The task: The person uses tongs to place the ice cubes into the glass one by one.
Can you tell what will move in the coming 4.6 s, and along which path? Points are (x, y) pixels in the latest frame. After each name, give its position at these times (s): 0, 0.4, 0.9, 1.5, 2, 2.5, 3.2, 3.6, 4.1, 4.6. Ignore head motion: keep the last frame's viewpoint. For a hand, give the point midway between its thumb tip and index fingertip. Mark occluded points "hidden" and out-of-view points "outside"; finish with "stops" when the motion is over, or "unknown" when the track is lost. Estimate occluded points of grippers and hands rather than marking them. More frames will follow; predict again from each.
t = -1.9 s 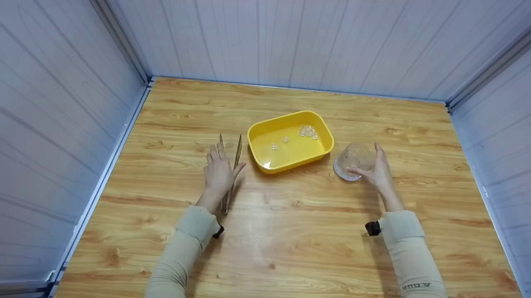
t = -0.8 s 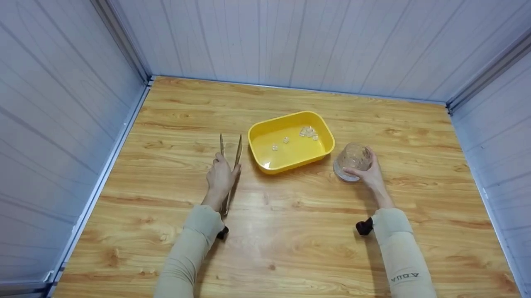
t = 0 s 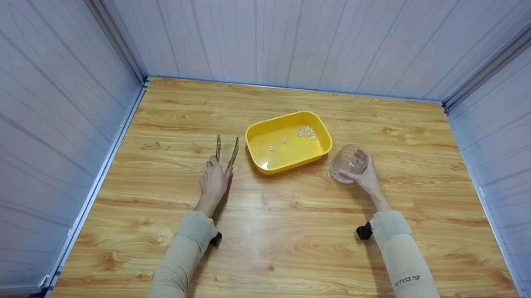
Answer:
metal tongs: (222, 172) (218, 173) (213, 173) (212, 168) (219, 164) (232, 161) (242, 156) (243, 156) (245, 156) (247, 154)
clear drinking glass: (348, 163) (345, 168) (339, 175) (332, 182) (326, 186) (325, 186) (322, 185) (319, 185) (314, 184) (310, 184)
left hand: (221, 161) (217, 162) (212, 161) (215, 155) (227, 151) (241, 150) (251, 147) (252, 147) (255, 147) (258, 148)
right hand: (348, 159) (344, 163) (337, 171) (331, 178) (324, 182) (323, 182) (319, 182) (317, 181) (311, 180) (307, 180)

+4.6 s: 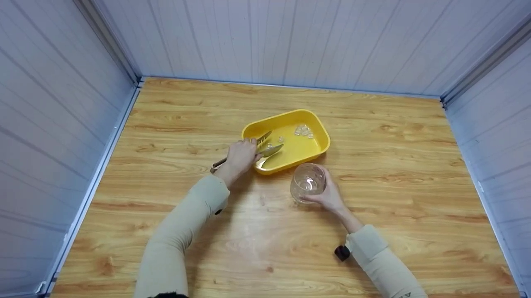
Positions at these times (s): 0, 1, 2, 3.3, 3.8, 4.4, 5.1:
metal tongs: (244, 155) (245, 153) (245, 154) (248, 155) (257, 162) (269, 174) (274, 178)
left hand: (254, 149) (254, 150) (251, 148) (257, 152) (267, 158) (280, 170) (285, 175)

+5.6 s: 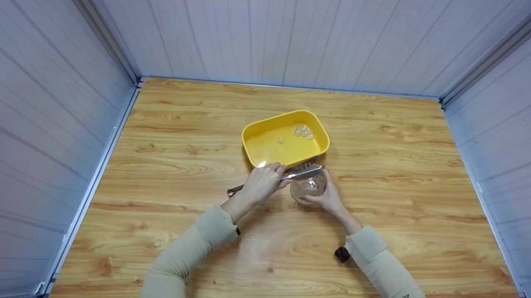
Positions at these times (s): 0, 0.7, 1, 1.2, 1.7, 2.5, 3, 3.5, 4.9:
metal tongs: (274, 178) (268, 169) (264, 164) (261, 160) (257, 154) (258, 150) stops
left hand: (285, 174) (279, 165) (274, 158) (271, 155) (266, 149) (267, 144) stops

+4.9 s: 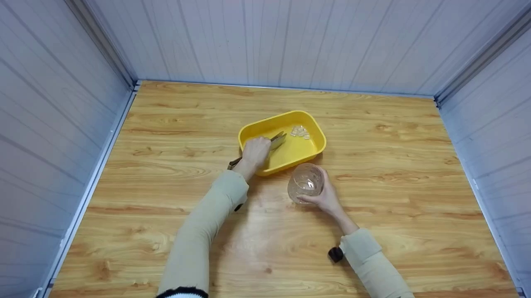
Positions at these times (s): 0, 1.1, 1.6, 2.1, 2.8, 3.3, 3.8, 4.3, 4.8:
metal tongs: (258, 150) (257, 150) (258, 153) (258, 160) (264, 173) (266, 178) (267, 179) (266, 177) (263, 169)
left hand: (262, 144) (264, 145) (266, 149) (267, 156) (273, 169) (275, 176) (276, 176) (276, 174) (273, 165)

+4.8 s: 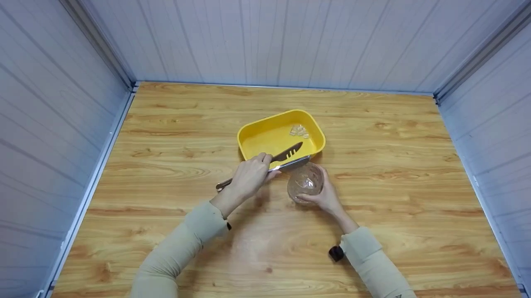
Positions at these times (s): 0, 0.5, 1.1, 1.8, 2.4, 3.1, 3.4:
metal tongs: (262, 169) (258, 158) (258, 152) (261, 146) (264, 144) (267, 141) (268, 139)
left hand: (272, 165) (267, 155) (267, 148) (270, 142) (273, 139) (275, 136) (276, 133)

